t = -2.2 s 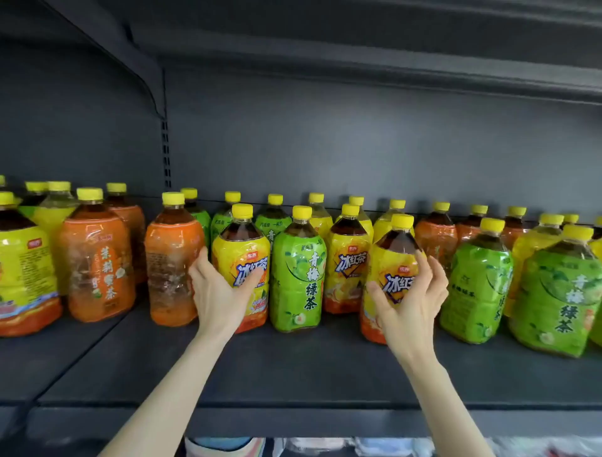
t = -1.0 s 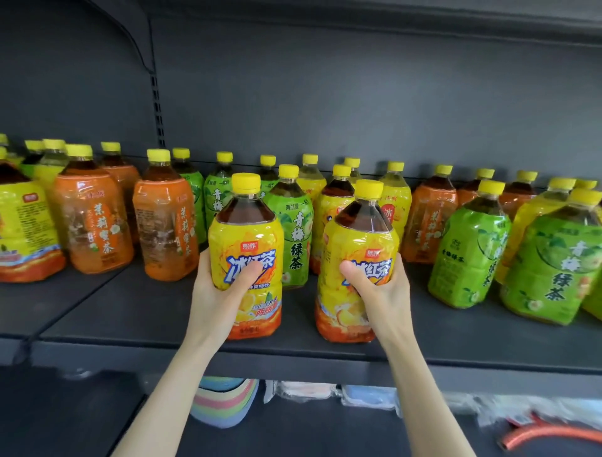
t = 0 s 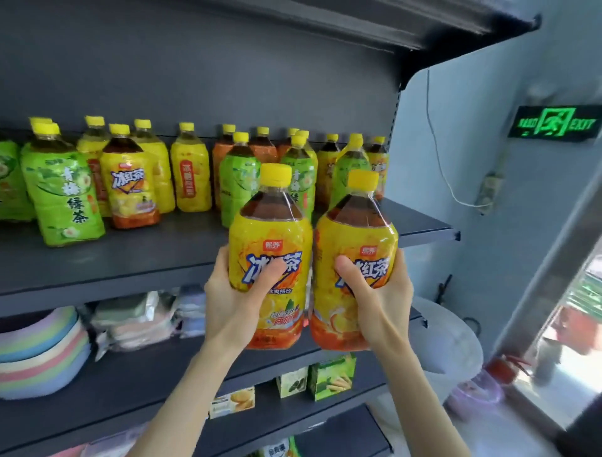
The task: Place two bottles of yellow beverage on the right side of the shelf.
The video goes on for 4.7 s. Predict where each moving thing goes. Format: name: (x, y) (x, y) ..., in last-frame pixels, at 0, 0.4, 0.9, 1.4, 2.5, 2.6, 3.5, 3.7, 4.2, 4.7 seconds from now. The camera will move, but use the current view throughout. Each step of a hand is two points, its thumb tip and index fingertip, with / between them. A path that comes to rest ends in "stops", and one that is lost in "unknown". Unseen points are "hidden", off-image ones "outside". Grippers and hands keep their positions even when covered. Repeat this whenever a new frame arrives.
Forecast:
yellow-label iced tea bottle: (271, 259) (449, 227) (448, 184) (425, 180) (395, 173) (396, 173) (389, 164) stops
yellow-label iced tea bottle: (353, 264) (513, 236) (497, 189) (469, 178) (442, 180) (442, 180) (409, 180) stops
left hand: (282, 268)/(263, 244) (462, 230)/(428, 213) (461, 175)/(434, 169) (429, 172)/(409, 166) (406, 167)/(375, 166) (407, 167)/(377, 166) (395, 168)/(405, 170) (395, 167)/(401, 169) (416, 169)/(398, 159) (416, 174)/(399, 162)
right hand: (336, 264)/(359, 248) (510, 231)/(508, 225) (496, 183)/(495, 182) (470, 174)/(464, 172) (438, 177)/(440, 173) (438, 177)/(439, 173) (415, 176)/(406, 166) (415, 177)/(404, 169) (406, 196)/(406, 173) (407, 193)/(404, 174)

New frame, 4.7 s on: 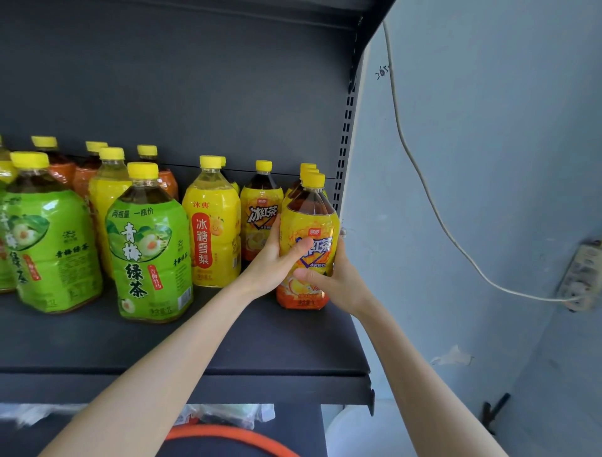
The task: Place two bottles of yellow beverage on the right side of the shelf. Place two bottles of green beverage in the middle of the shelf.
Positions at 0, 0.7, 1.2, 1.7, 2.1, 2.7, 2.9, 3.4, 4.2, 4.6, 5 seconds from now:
green plum tea bottle: (49, 238) (49, 238) (49, 238) (52, 238) (45, 241) outside outside outside outside outside outside
green plum tea bottle: (150, 248) (150, 248) (150, 248) (149, 247) (153, 247) outside outside outside outside outside outside
left hand: (310, 238)/(297, 211) (226, 217)/(225, 209) outside (36, 228)/(25, 211) (38, 241)/(42, 214) outside outside outside outside outside outside
right hand: (295, 271)/(316, 231) (272, 219)/(275, 204) (82, 260)/(88, 251) (116, 233)/(173, 215) (93, 237)/(163, 226) outside outside outside outside outside outside

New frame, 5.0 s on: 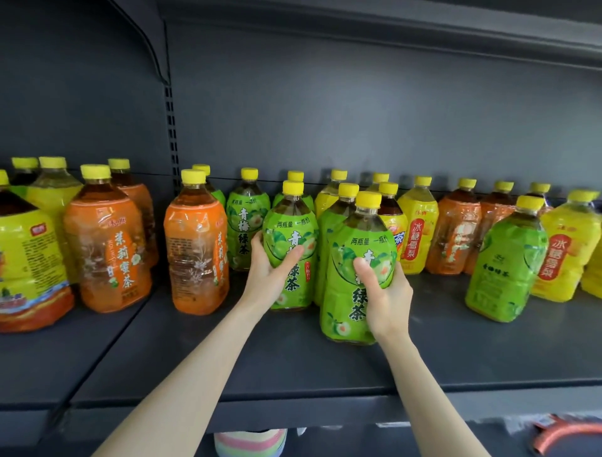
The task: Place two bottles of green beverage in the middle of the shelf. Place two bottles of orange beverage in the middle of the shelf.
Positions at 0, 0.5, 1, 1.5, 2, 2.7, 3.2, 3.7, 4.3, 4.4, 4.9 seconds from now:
green plum tea bottle: (291, 248) (291, 238) (293, 237) (278, 214) stops
green plum tea bottle: (358, 271) (358, 271) (360, 270) (334, 273) (296, 262) (296, 256) (295, 257) (302, 257) stops
orange jasmine tea bottle: (108, 241) (108, 241) (108, 241) (108, 241) (108, 241) (108, 241) (108, 241) (108, 241) (120, 232) (123, 234) (105, 252)
orange jasmine tea bottle: (198, 245) (198, 245) (198, 245) (198, 245) (198, 245) (198, 245) (198, 245) (198, 245) (204, 245) (203, 244) (189, 254)
left hand: (301, 247)/(268, 225) (300, 237)/(266, 220) (307, 234)/(271, 218) (276, 231)/(269, 219) (277, 228)/(272, 213) (278, 227)/(274, 211) (286, 238)/(272, 223) (173, 260)/(179, 263) (125, 245)/(69, 204) (126, 239)/(69, 200) (85, 254)/(35, 205)
right hand: (358, 261)/(366, 249) (357, 260)/(364, 249) (357, 260)/(365, 253) (330, 264)/(352, 265) (284, 286)/(320, 252) (294, 286)/(326, 248) (305, 293)/(322, 265) (239, 265)/(242, 259) (165, 243)/(225, 220) (146, 243)/(220, 218) (133, 259)/(205, 252)

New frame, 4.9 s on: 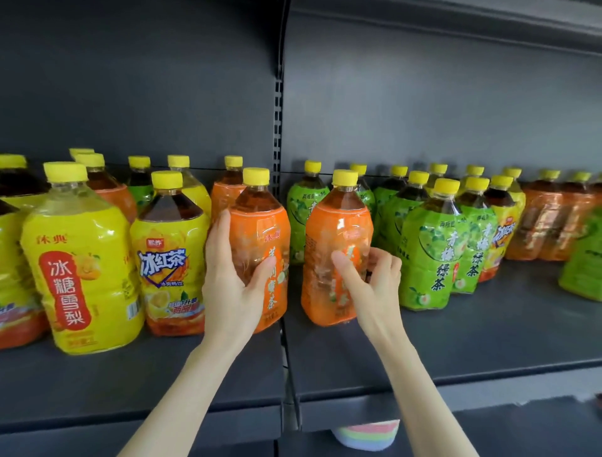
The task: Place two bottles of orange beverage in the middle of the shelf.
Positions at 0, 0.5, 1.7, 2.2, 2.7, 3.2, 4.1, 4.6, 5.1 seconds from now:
orange jasmine tea bottle: (256, 252) (254, 256) outside outside outside outside (582, 229) (576, 229) (570, 206)
orange jasmine tea bottle: (338, 251) (333, 258) outside outside outside outside outside outside outside
left hand: (272, 254)/(225, 207) (279, 249)/(217, 222) outside outside outside outside outside/(583, 209) outside/(582, 211) outside
right hand: (333, 257)/(356, 248) (325, 252)/(337, 245) outside outside outside outside outside outside outside

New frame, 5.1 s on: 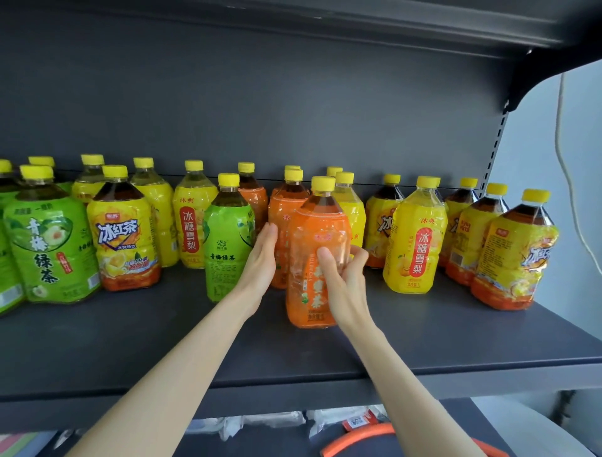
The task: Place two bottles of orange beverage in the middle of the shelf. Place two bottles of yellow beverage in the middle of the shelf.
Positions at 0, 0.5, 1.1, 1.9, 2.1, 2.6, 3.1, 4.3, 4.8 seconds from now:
orange jasmine tea bottle: (318, 254) (296, 249) stops
yellow pear drink bottle: (349, 217) (349, 217) (349, 217) (349, 217) (349, 217) (353, 233) (371, 236) (236, 315) (39, 297)
yellow pear drink bottle: (417, 237) (417, 237) (417, 237) (417, 237) (417, 237) (424, 237) (421, 238) (335, 283) (145, 279)
left hand: (273, 221)/(273, 218) (272, 222)/(283, 220) (272, 225)/(279, 215) (281, 238)/(279, 226) (333, 233)/(338, 233) (372, 214)/(344, 184) (400, 213)/(362, 186) (272, 296)/(220, 267) (42, 274)/(39, 256)
right hand: (317, 245)/(339, 243) (294, 246)/(312, 232) (289, 260)/(308, 235) (322, 251)/(325, 245) (373, 234)/(368, 234) (424, 223)/(438, 207) (423, 228)/(438, 206) (344, 259)/(328, 242) (115, 251)/(181, 239)

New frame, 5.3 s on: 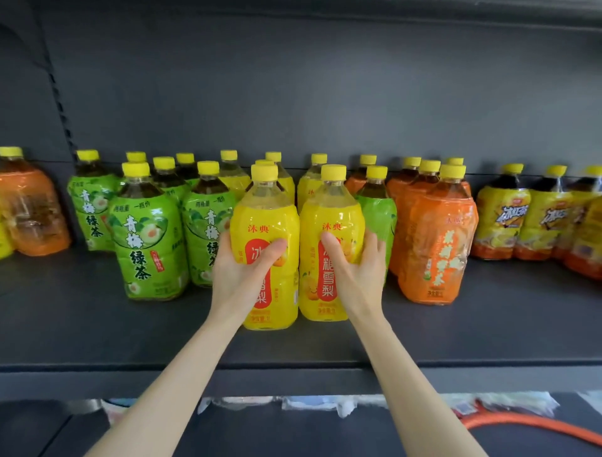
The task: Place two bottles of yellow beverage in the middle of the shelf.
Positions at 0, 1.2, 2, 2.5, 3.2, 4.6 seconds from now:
yellow pear drink bottle: (265, 250) (271, 245) (271, 242) (300, 247) (322, 235) (324, 236)
yellow pear drink bottle: (331, 245) (327, 227) (321, 219) (307, 184) stops
left hand: (288, 236)/(253, 218) (282, 234)/(259, 216) (274, 232)/(256, 213) (283, 232)/(281, 216) (310, 237)/(303, 219) (309, 256)/(299, 239)
right hand: (320, 232)/(345, 225) (321, 236)/(349, 230) (312, 227)/(340, 224) (324, 243)/(326, 223) (333, 237)/(342, 218) (340, 241)/(350, 227)

